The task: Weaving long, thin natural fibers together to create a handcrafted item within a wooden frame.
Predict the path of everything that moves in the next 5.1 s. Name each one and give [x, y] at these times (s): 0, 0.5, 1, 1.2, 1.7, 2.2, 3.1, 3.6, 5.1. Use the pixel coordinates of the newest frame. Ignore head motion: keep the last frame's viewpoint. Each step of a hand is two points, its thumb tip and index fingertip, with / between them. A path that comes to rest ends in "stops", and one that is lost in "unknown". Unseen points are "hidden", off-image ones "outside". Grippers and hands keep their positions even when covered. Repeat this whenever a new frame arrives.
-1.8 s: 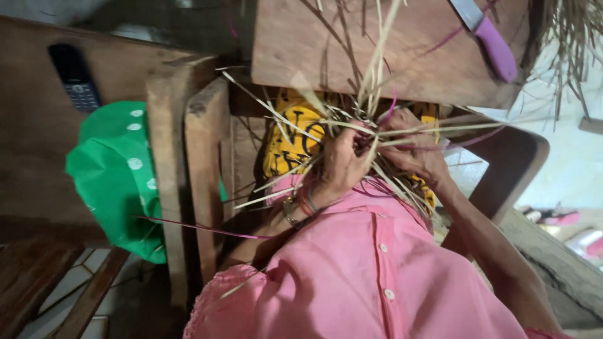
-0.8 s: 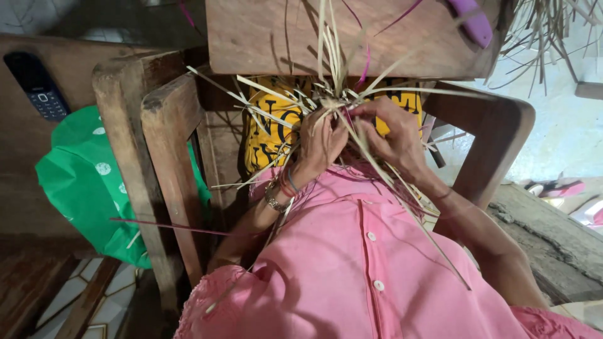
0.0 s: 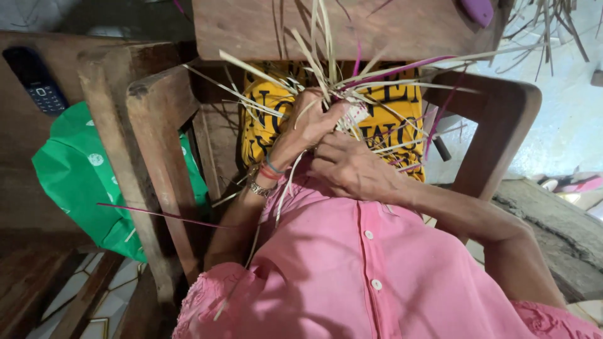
woven piece with loose cream and magenta fiber strips: [341, 109] [341, 116] [340, 108] [338, 107] [344, 111] [346, 113] [350, 107] [351, 106] [358, 103]
left hand: [342, 104]/[338, 111] [332, 114]/[330, 121] [331, 118]/[329, 118] [330, 117]/[327, 118] [331, 124]/[338, 122] [338, 123]/[339, 119] [344, 117]/[348, 115] [343, 117]/[348, 111] [357, 107]/[370, 104]
right hand: [309, 180]/[317, 176] [319, 178]/[310, 170] [343, 128]/[338, 115] [335, 125]/[333, 104] [349, 135]/[348, 126] [352, 131]/[351, 126] [356, 123]/[353, 108] [360, 128]/[362, 118] [380, 107]/[384, 104]

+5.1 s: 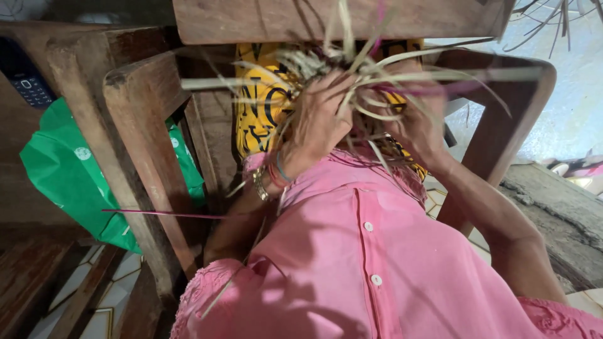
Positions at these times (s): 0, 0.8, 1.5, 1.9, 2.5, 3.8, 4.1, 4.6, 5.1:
woven piece with loose cream and magenta fiber strips: [351, 87] [338, 87] [332, 95] [335, 98] [331, 91] stops
left hand: [349, 90]/[363, 88] [325, 97]/[330, 82] [333, 112]/[332, 96] [331, 112]/[332, 97] [339, 111]/[333, 100] [323, 101]/[327, 110] [329, 93]/[326, 115] [327, 114]/[322, 115] [316, 110]/[319, 107]
right hand: [374, 90]/[378, 87] [356, 118]/[355, 105] [343, 107]/[345, 97] [347, 110]/[355, 114] [332, 141]/[355, 133] [344, 104]/[339, 94] [343, 108]/[340, 102] [343, 109]/[337, 97] [343, 105]/[341, 74]

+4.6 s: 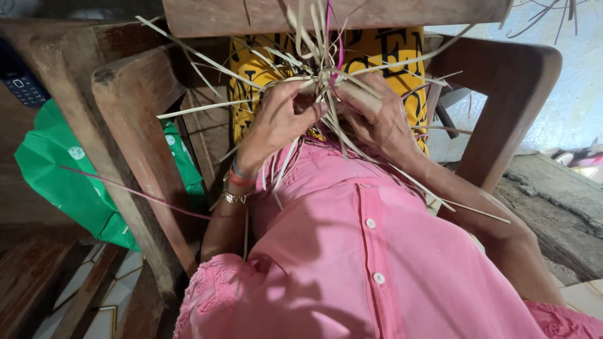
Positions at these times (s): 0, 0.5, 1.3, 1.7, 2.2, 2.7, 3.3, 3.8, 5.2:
woven piece with loose cream and magenta fiber strips: [326, 87] [324, 84] [328, 86] [328, 85] [331, 82] [330, 84] [334, 87] [335, 85] [338, 80]
left hand: [323, 108]/[318, 110] [312, 104]/[315, 102] [307, 93]/[316, 96] [321, 111]/[325, 102] [317, 100]/[323, 95] [323, 104]/[327, 91] [325, 105]/[322, 84] [324, 98]/[326, 87] [333, 83]/[330, 77]
right hand: [339, 103]/[332, 91] [338, 99]/[336, 67] [330, 106]/[328, 86] [329, 106]/[332, 95] [343, 109]/[338, 108] [336, 108]/[333, 92] [337, 87]/[346, 91] [338, 95]/[347, 86] [351, 88]/[349, 77]

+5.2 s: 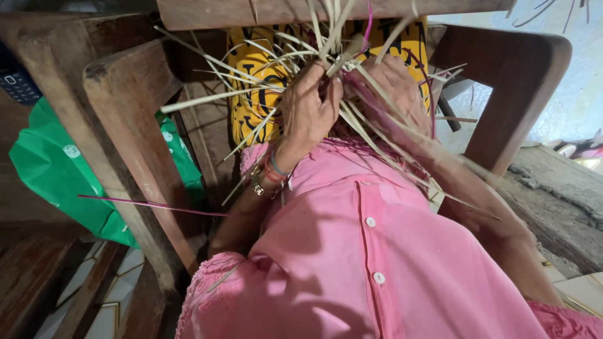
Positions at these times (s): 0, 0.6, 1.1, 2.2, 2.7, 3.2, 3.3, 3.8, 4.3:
woven piece with loose cream and magenta fiber strips: [339, 75] [329, 75] [322, 67] [320, 85] [323, 80] [330, 79] stops
left hand: [334, 79]/[331, 72] [331, 94]/[335, 74] [331, 85]/[330, 82] [312, 94]/[310, 96] [314, 100]/[321, 86] [321, 97]/[324, 91] [321, 100]/[324, 94] [325, 90]/[322, 88] [330, 109]/[330, 92]
right hand: [352, 84]/[351, 73] [339, 79]/[342, 72] [328, 101]/[322, 92] [354, 97]/[367, 82] [339, 116]/[334, 90] [332, 100]/[328, 81] [334, 98]/[333, 92] [340, 102]/[338, 97] [337, 88]/[334, 87]

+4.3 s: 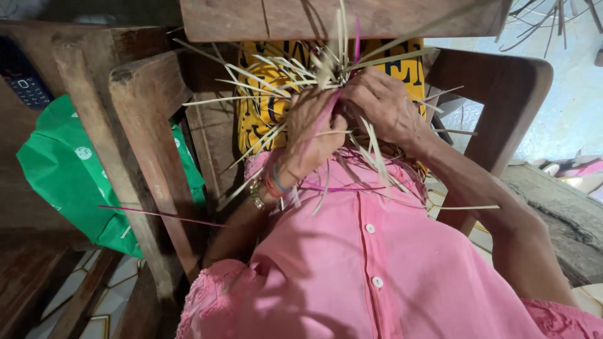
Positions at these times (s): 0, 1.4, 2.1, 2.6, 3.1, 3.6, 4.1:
left hand: [337, 117]/[337, 101] [338, 93]/[343, 96] [342, 101]/[341, 84] [341, 90]/[341, 89] [341, 89]/[340, 93] [341, 78]/[332, 104] [346, 92]/[330, 94]
right hand: [346, 95]/[343, 95] [352, 98]/[353, 90] [355, 85]/[351, 83] [359, 92]/[357, 94] [405, 123]/[390, 125] [322, 144]/[323, 141] [299, 169]/[303, 165]

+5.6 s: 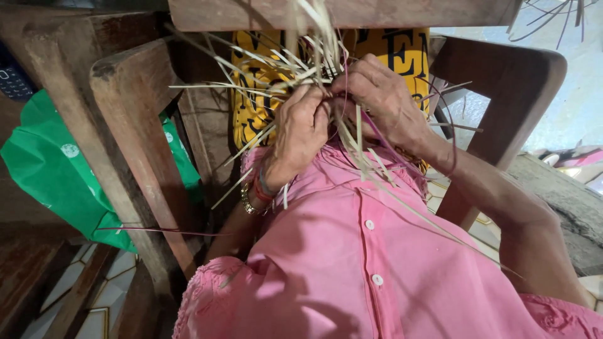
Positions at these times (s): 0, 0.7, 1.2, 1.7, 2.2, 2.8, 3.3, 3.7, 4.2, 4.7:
woven piece with loose cream and magenta fiber strips: [332, 92] [345, 90] [347, 89] [349, 84] [347, 82] stops
left hand: [322, 103]/[325, 103] [339, 94]/[334, 113] [346, 105]/[342, 96] [340, 90]/[346, 86] [339, 89]/[345, 87] [346, 91]/[342, 90] [338, 91]/[341, 82] [339, 89]/[341, 85] [338, 91]/[344, 83] [337, 92]/[341, 87]
right hand: [336, 96]/[335, 88] [351, 102]/[353, 98] [360, 85]/[363, 92] [361, 85]/[361, 78] [361, 89]/[361, 87] [352, 85]/[352, 78] [349, 86]/[350, 80] [352, 79]/[355, 78] [365, 91]/[353, 71] [350, 80]/[360, 76]

